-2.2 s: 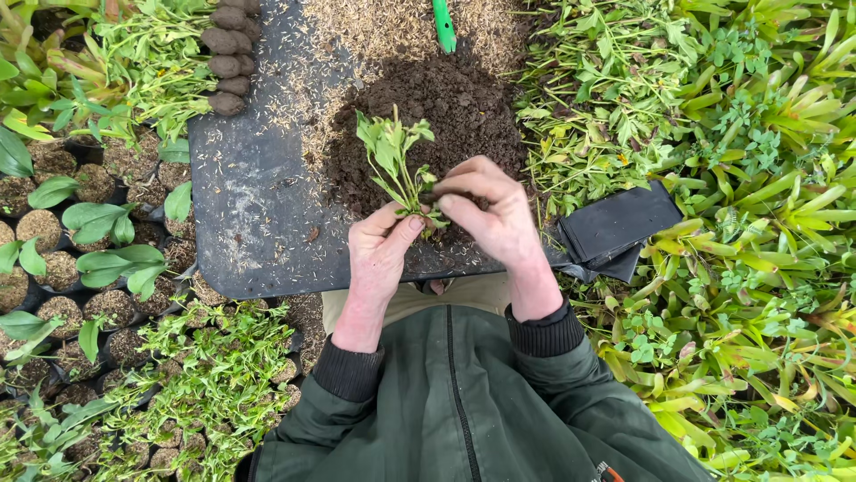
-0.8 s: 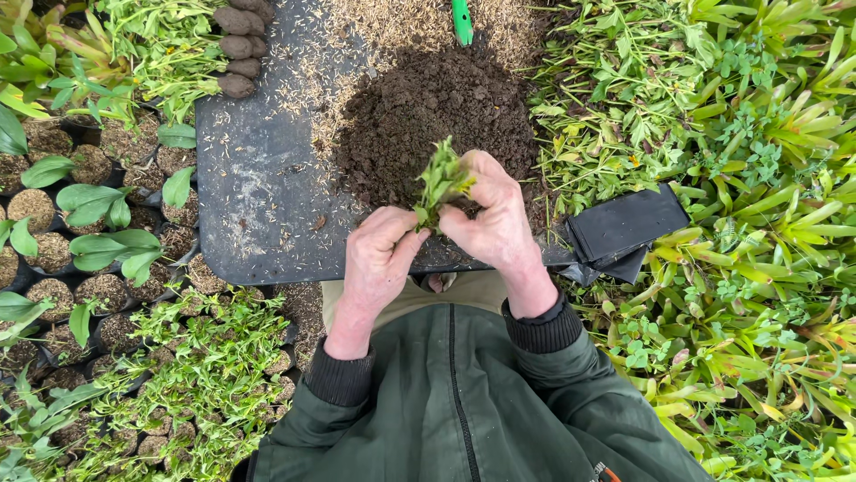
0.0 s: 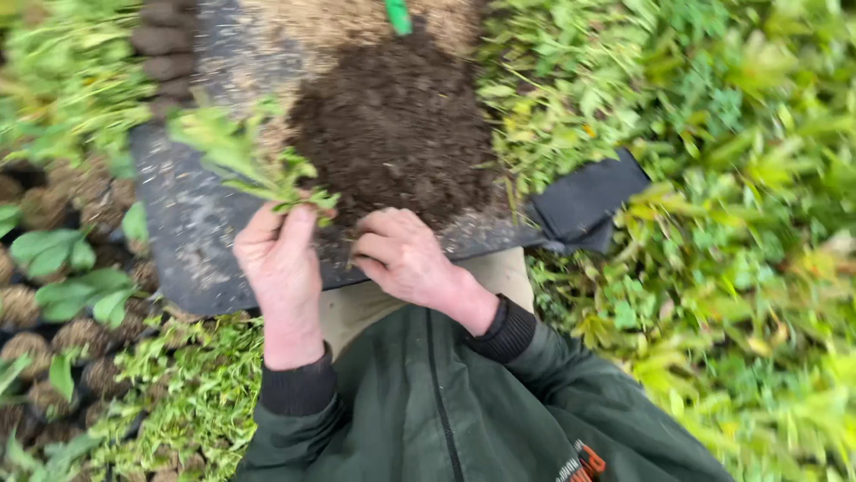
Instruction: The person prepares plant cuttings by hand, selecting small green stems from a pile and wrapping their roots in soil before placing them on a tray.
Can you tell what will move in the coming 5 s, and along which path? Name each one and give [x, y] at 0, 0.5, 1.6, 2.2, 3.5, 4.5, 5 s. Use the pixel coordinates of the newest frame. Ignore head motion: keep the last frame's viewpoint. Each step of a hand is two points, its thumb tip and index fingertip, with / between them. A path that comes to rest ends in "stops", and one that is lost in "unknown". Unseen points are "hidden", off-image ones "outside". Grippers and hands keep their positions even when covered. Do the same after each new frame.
bunch of green cuttings: [257, 163] [310, 153] [344, 165] [317, 173] [351, 153] [330, 165] [320, 173]
long leafy green stem: hidden hidden [592, 136] [510, 114] [335, 107] hidden hidden
left hand: [305, 207]/[310, 197] [343, 202]/[350, 192] [378, 214]/[383, 204] [353, 218]/[356, 207] [389, 200]/[392, 190] [386, 214]/[385, 206] [387, 220]/[386, 213]
right hand: [351, 256]/[356, 252] [528, 182]/[526, 165] [570, 166]/[583, 157] [482, 174]/[475, 142] [388, 202]/[387, 184] [407, 216]/[399, 218] [397, 219]/[387, 218]

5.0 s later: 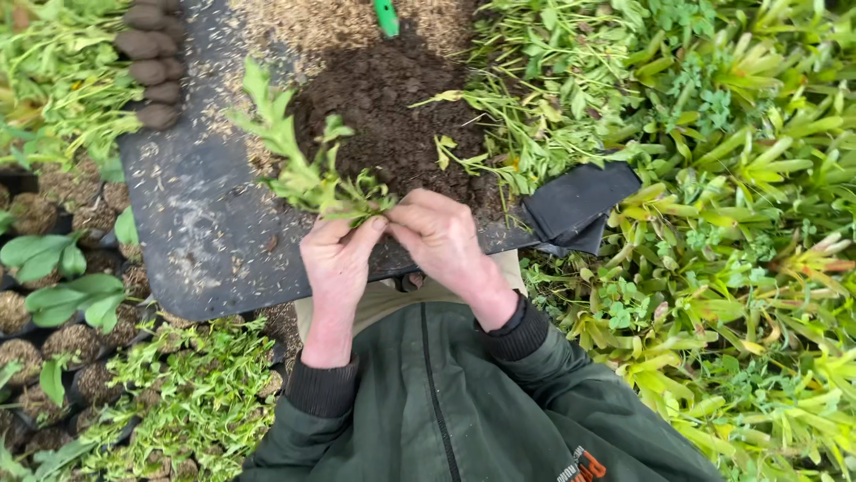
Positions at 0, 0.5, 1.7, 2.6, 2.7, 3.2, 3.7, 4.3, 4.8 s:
bunch of green cuttings: [314, 174] [317, 169] [318, 161] [299, 166] [300, 167] [322, 168] [317, 167] [304, 170] [255, 176]
left hand: [381, 221]/[380, 214] [364, 215]/[367, 210] [370, 211]/[369, 203] [360, 210]/[359, 204] [359, 208]/[357, 202] [367, 218]/[368, 213] [364, 217]/[366, 212] [362, 212]/[361, 207] [321, 220]/[324, 212]
right hand: [390, 220]/[380, 219] [444, 148]/[449, 127] [384, 207]/[386, 203] [373, 225]/[364, 224] [364, 241]/[361, 230] [383, 214]/[382, 199] [384, 216]/[389, 204] [371, 223]/[372, 217] [394, 212]/[383, 198]

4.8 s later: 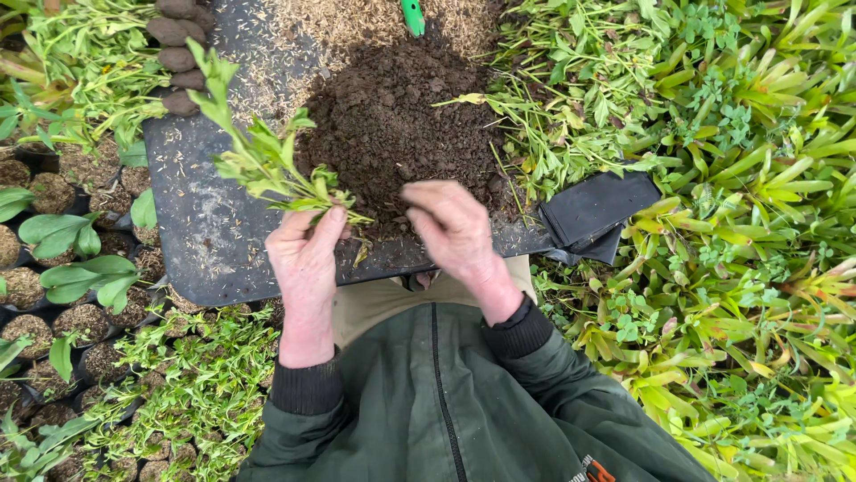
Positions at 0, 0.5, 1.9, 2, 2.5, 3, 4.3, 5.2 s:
bunch of green cuttings: [274, 166] [251, 171] [176, 208] [175, 210] [181, 210] [186, 211] [233, 185] [244, 188]
left hand: [336, 214]/[340, 205] [314, 217]/[315, 211] [249, 241]/[250, 235] [247, 241]/[248, 235] [258, 244]/[259, 238] [264, 245]/[263, 240] [300, 228]/[300, 222] [307, 230]/[307, 225]
right hand: [410, 209]/[401, 195] [364, 170]/[358, 119] [326, 244]/[320, 198] [329, 233]/[317, 211] [317, 185]/[296, 163] [334, 160]/[321, 141] [382, 131]/[374, 96] [401, 122]/[388, 111]

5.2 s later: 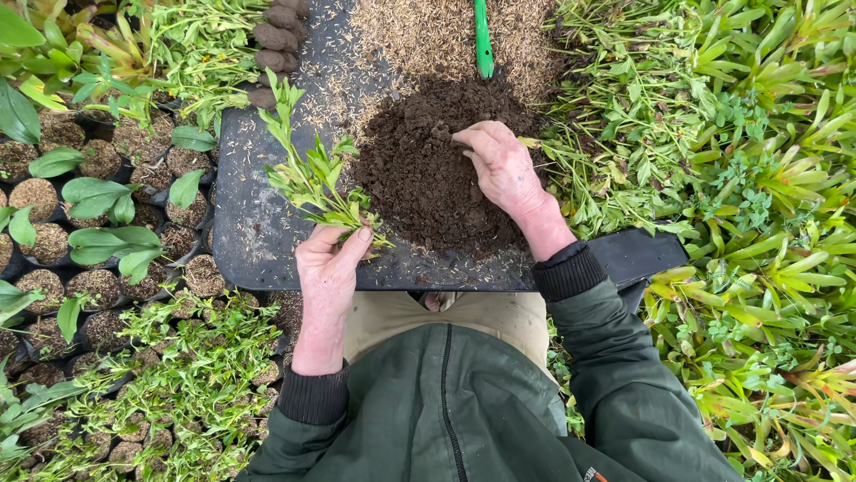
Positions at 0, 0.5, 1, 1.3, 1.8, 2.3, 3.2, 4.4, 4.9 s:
bunch of green cuttings: [316, 182] [314, 181] [311, 182] [304, 182] [244, 186] [123, 218] [257, 203] [306, 178] [314, 175]
left hand: [362, 231]/[363, 226] [364, 231]/[364, 226] [362, 233]/[362, 227] [354, 230]/[353, 226] [310, 238]/[312, 229] [240, 265]/[235, 251] [325, 250]/[322, 241] [366, 235]/[363, 228] [373, 230]/[371, 223]
right hand: [464, 150]/[454, 138] [461, 140]/[456, 123] [467, 133]/[457, 124] [473, 135]/[474, 128] [436, 149]/[437, 137] [384, 199]/[385, 163] [489, 69]/[485, 102] [518, 99]/[489, 97] [511, 98]/[501, 147]

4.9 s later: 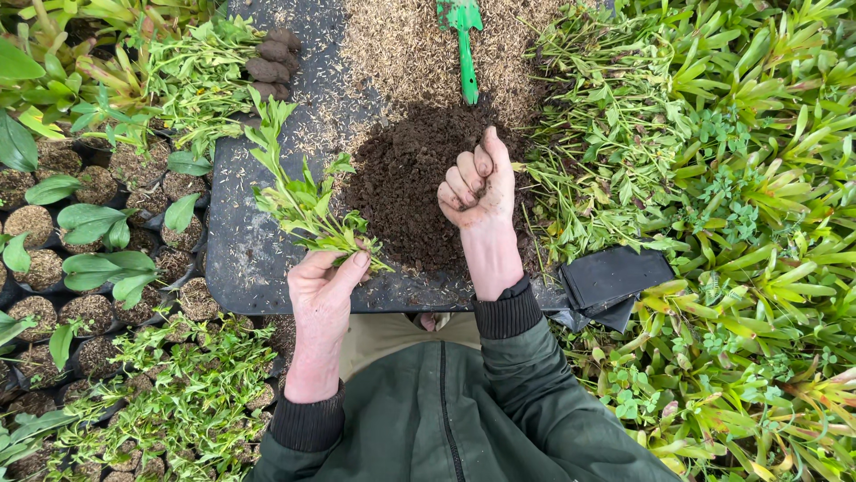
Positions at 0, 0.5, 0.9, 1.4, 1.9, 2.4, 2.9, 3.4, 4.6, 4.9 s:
bunch of green cuttings: [305, 205] [303, 204] [303, 205] [305, 206] [306, 203] [311, 197] [316, 197] [323, 185] [326, 195] [326, 197]
clump of dark soil: [478, 159] [477, 163] [477, 170] [477, 178] [470, 169] [472, 174] [475, 179] [443, 171] stops
left hand: [364, 257]/[361, 249] [363, 254]/[359, 248] [362, 256]/[360, 250] [364, 257]/[362, 250] [363, 253]/[361, 247] [369, 248]/[367, 242] [373, 248]/[372, 242] [377, 239]/[377, 232] [382, 245]/[380, 241] [379, 248]/[379, 241]
right hand: [494, 127]/[486, 173] [509, 134]/[476, 132] [516, 131]/[491, 177] [466, 159]/[473, 144] [483, 148]/[470, 136] [507, 137]/[487, 186] [508, 144]/[474, 167] [453, 158]/[437, 143] [493, 143]/[474, 194] [455, 161]/[434, 147]

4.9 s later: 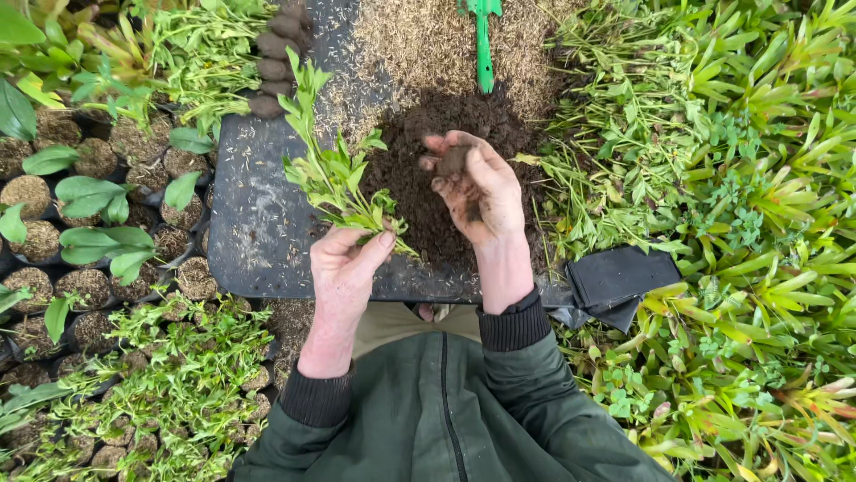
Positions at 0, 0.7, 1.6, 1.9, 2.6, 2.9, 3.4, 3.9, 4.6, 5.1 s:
bunch of green cuttings: [337, 181] [338, 181] [369, 147] [367, 140] [378, 140] [384, 134] [395, 139] [383, 142] [387, 145] [396, 131]
clump of dark soil: [453, 162] [440, 186] [444, 196] [441, 194] [437, 200] [443, 192] [454, 195] [449, 200] [452, 198] [459, 196]
left hand: [389, 236]/[388, 229] [392, 236]/[390, 230] [420, 194]/[419, 187] [420, 189]/[418, 182] [425, 183]/[423, 181] [426, 181]/[429, 180] [438, 195]/[437, 183] stops
right hand: [472, 151]/[450, 135] [452, 183]/[434, 165] [455, 193]/[446, 177] [452, 201]/[450, 181] [429, 212]/[440, 187] [440, 205]/[452, 179] [447, 207]/[459, 185] [442, 204]/[446, 182] [448, 210]/[457, 186] [452, 205]/[467, 176]

